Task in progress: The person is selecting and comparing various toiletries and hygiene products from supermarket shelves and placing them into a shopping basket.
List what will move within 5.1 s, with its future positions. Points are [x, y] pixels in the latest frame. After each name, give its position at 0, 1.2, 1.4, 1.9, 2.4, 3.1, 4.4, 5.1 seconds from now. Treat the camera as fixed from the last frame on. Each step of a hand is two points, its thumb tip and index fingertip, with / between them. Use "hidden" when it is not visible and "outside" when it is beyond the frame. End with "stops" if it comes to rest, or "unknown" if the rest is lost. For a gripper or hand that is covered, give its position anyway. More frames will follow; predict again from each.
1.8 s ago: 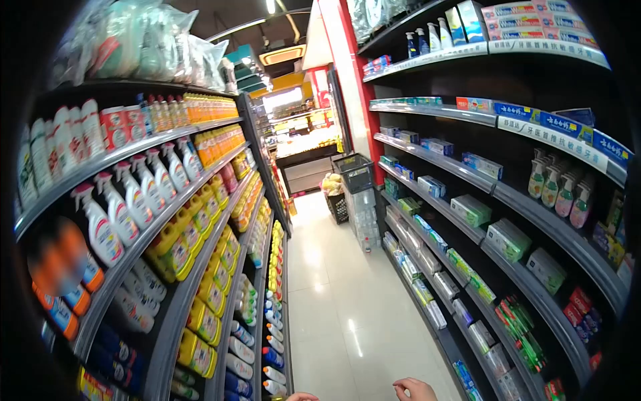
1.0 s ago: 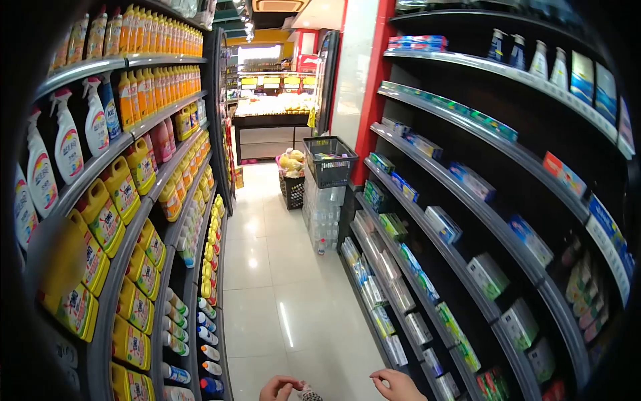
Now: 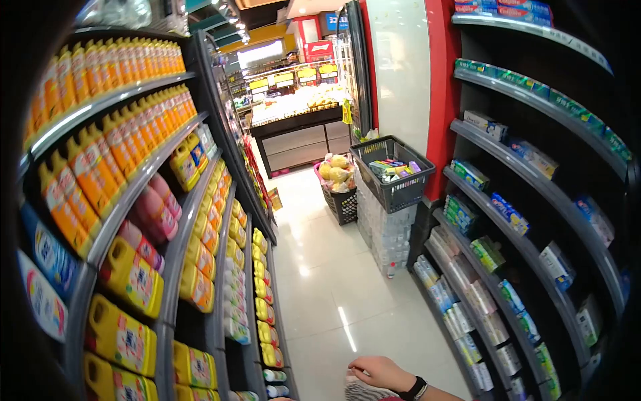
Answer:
pale yellow tube with silver cap: hidden [402, 173] [402, 173] [402, 173] [402, 173] [392, 145] [340, 134] [369, 134]
pale green tube with silver cap: hidden hidden hidden [377, 177] [377, 177] [377, 177] [374, 177] [388, 155]
left hand: outside [283, 181]/[286, 182] [300, 167]/[302, 169] [347, 132]/[349, 132] [371, 118]/[372, 119] [373, 121]/[375, 125] [344, 115]/[344, 117] [374, 120]/[375, 122]
right hand: [354, 370]/[351, 366] [316, 184]/[317, 186] [326, 171]/[328, 172] [366, 137]/[367, 138] [383, 143]/[388, 144] [378, 122]/[381, 121] [372, 157]/[370, 154] [391, 125]/[395, 134]

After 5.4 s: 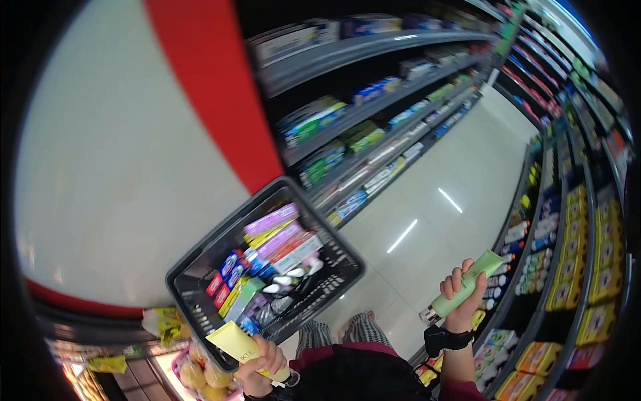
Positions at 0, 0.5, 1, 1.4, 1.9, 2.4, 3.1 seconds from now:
pale yellow tube with silver cap: [250, 353] [413, 265] [473, 209] [455, 150] [431, 123] [438, 86] [480, 83]
pale green tube with silver cap: [463, 288] [530, 327] [532, 309] [545, 205] [532, 150] [512, 111] [520, 106]
left hand: [261, 357]/[261, 351] [487, 264]/[481, 261] [525, 197]/[520, 198] [489, 137]/[489, 137] [466, 109]/[466, 111] [468, 75]/[471, 78] [500, 71]/[499, 73]
right hand: [485, 268]/[466, 269] [560, 309]/[554, 305] [561, 289]/[555, 286] [560, 180]/[558, 182] [534, 120]/[534, 123] [516, 85]/[517, 87] [525, 86]/[526, 87]

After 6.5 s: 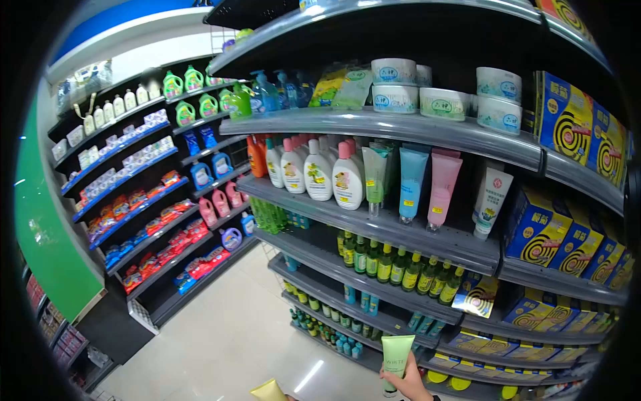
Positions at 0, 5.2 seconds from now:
pale yellow tube with silver cap: [270, 393] [469, 182]

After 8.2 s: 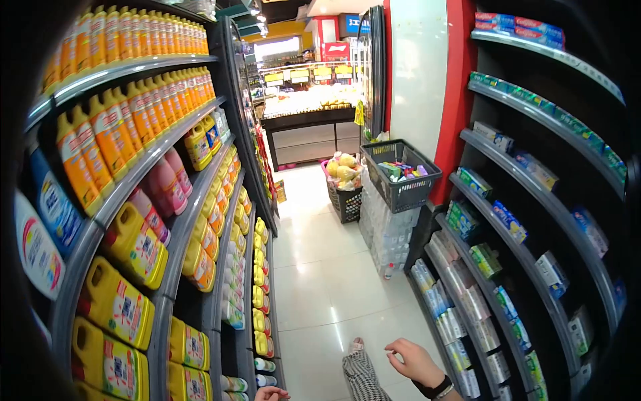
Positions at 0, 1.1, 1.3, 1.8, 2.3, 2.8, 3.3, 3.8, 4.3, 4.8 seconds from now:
bunch of red and white toothpaste boxes: hidden [411, 186] [411, 186] [411, 186] [411, 184] [410, 175] [409, 166] [408, 157] [403, 141] [416, 182]
left hand: [274, 394]/[280, 393] [336, 160]/[338, 161] [337, 142]/[338, 144] [346, 133]/[348, 133] [368, 126]/[369, 126] [373, 123]/[374, 123] [371, 123]/[372, 123] [386, 124]/[389, 124] [399, 134]/[405, 137] [411, 164]/[411, 175]
right hand: [390, 353]/[389, 347] [385, 168]/[386, 168] [381, 150]/[382, 150] [398, 149]/[402, 150] [410, 163]/[413, 166] [406, 161]/[407, 162] [405, 167]/[406, 167] [403, 136]/[409, 134] [399, 119]/[409, 122] [396, 159]/[412, 163]

